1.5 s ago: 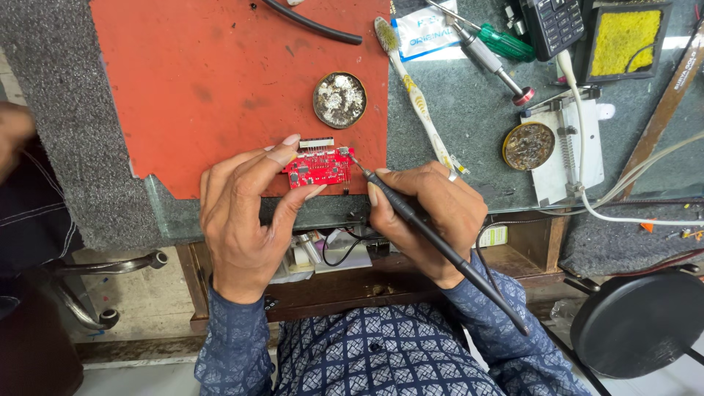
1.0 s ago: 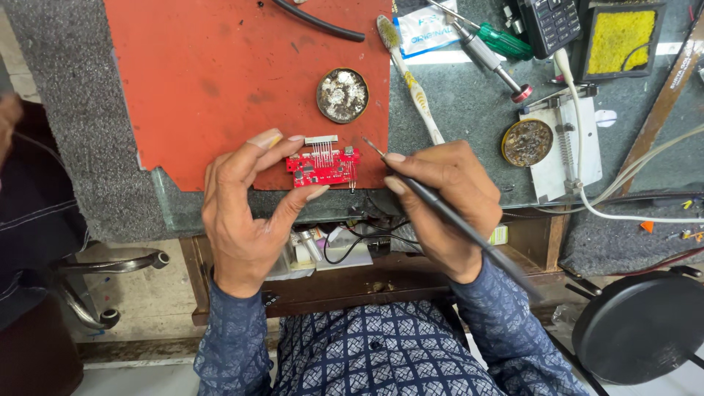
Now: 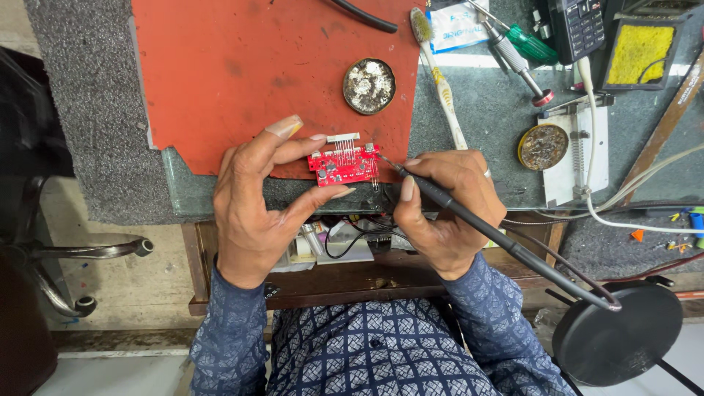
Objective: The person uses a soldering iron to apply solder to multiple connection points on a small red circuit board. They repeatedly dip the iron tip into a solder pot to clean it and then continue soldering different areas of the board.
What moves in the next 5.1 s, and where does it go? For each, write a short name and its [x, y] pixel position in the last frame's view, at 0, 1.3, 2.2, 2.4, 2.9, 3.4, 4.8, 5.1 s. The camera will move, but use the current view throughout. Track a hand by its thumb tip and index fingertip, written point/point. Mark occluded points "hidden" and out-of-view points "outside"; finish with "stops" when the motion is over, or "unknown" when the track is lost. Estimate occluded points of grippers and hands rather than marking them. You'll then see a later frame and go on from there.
right hand: [408, 175]/[418, 169] [405, 171]/[417, 164] [404, 169]/[413, 161] [403, 169]/[412, 160] [403, 171]/[412, 162] [403, 171]/[412, 162] [390, 173]/[401, 164] [391, 173]/[400, 164]

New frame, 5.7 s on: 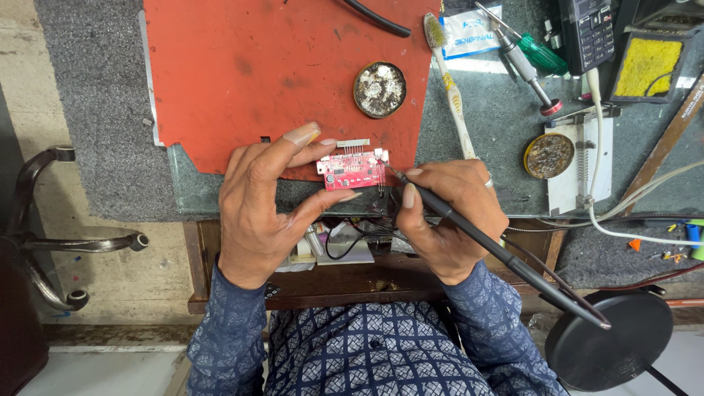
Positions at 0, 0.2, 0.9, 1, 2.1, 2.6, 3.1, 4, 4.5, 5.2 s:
small red circuit board: [353, 169] [353, 169] [395, 217] [393, 224] [320, 263] [304, 180] [331, 205] [379, 270] [386, 243] [382, 261]
black soldering iron: [492, 245] [497, 246] [556, 227] [617, 196] outside outside outside outside outside outside
left hand: [349, 193]/[302, 133] [349, 195]/[302, 134] [383, 226]/[367, 176] [387, 236]/[365, 188] [334, 269]/[288, 237] [324, 199]/[277, 153] [348, 217]/[295, 167] [379, 270]/[345, 236] [392, 247]/[393, 210] [392, 259]/[395, 236]
right hand: [409, 181]/[419, 175] [415, 184]/[426, 177] [571, 227]/[571, 213] outside/[667, 214] unknown

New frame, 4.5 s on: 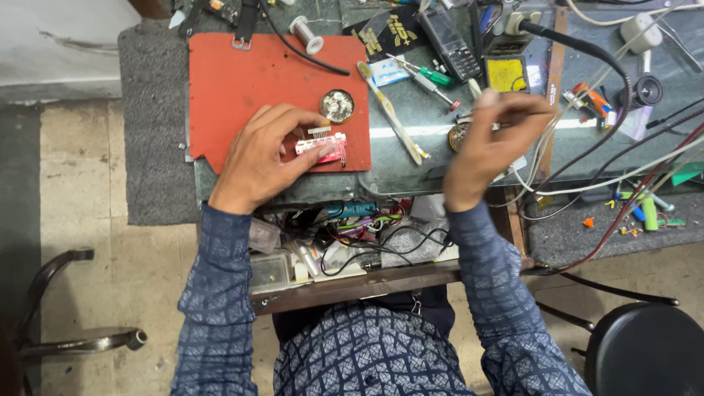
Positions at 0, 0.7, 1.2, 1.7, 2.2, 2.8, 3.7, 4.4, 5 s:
small red circuit board: [321, 147] [326, 175] [319, 153] [301, 123] [301, 119] [300, 122] [300, 125] stops
black soldering iron: [547, 33] [585, 47] [457, 210] [422, 216] [407, 221] [394, 230] [385, 236] stops
left hand: [326, 150]/[320, 118] [331, 168]/[330, 151] [318, 142]/[317, 129] [299, 116]/[296, 101] [301, 112]/[297, 98] [302, 115]/[296, 101] [302, 118]/[296, 105] stops
right hand: [492, 92]/[510, 97] [552, 40]/[562, 54] [435, 186]/[421, 173] [397, 177]/[388, 167] [384, 184]/[380, 169] [374, 196]/[368, 178] [366, 214]/[357, 197] [366, 220]/[356, 202] [369, 217]/[362, 203]

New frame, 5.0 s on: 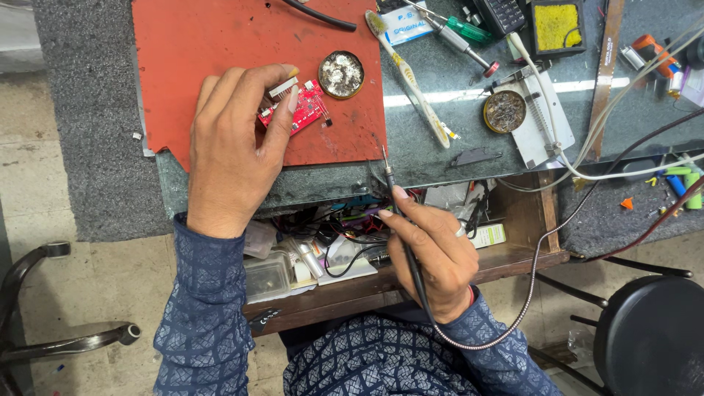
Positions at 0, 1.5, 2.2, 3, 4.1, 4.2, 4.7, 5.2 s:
small red circuit board: [295, 109] [295, 107] [295, 108] [295, 108] [296, 103] [296, 106] [295, 110] [316, 110]
black soldering iron: [406, 240] [398, 234] [402, 236] [406, 234] [428, 234] [427, 236] [423, 238] [621, 184]
left hand: [294, 96]/[288, 74] [296, 95]/[289, 75] [296, 94]/[288, 79] [295, 96]/[289, 72] [297, 93]/[288, 67] [297, 95]/[288, 68] [296, 100]/[288, 73] [311, 103]/[309, 75]
right hand: [397, 226]/[390, 211] [384, 211]/[389, 195] [387, 212]/[394, 199] [393, 213]/[403, 200] [406, 213]/[409, 189] [404, 214]/[408, 189] [405, 217]/[409, 193] [603, 151]/[583, 144]

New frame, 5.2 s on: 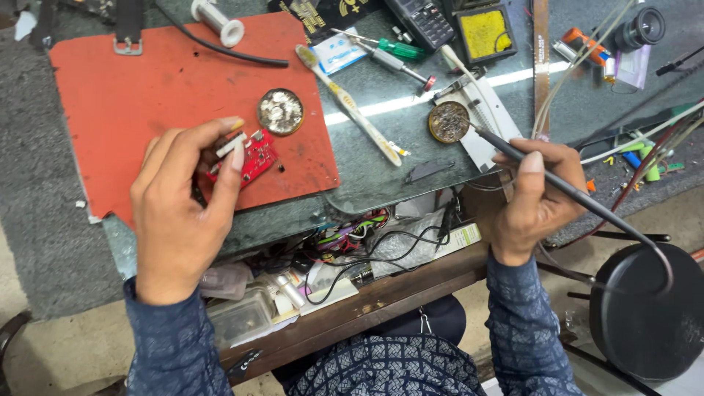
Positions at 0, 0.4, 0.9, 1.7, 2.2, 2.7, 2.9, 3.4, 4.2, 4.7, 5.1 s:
small red circuit board: [244, 161] [274, 175] [252, 174] [255, 157] [263, 161] stops
black soldering iron: [561, 185] [538, 171] [431, 165] [381, 158] [388, 155] [390, 165] [388, 166] [384, 166] [396, 171] stops
left hand: [238, 154]/[229, 127] [266, 168]/[256, 134] [252, 161]/[247, 138] [278, 177]/[259, 140] [280, 187]/[262, 147] [276, 181]/[256, 148] stops
right hand: [538, 155]/[521, 149] [511, 145]/[498, 140] [430, 167]/[409, 142] [314, 151]/[316, 131] [322, 148]/[321, 137] [321, 157]/[318, 144] [318, 157]/[316, 144] [317, 158]/[312, 145] [324, 163]/[332, 148] stops

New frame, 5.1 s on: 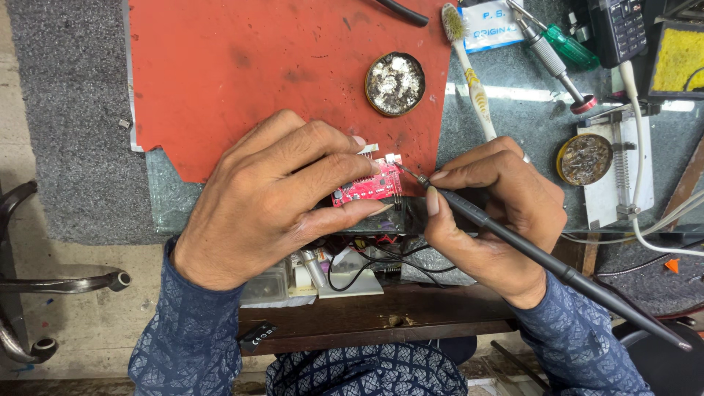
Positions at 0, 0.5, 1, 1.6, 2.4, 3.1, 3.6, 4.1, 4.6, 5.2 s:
black soldering iron: [533, 252] [534, 252] [537, 252] [535, 252] [541, 257] [540, 259] [544, 264] stops

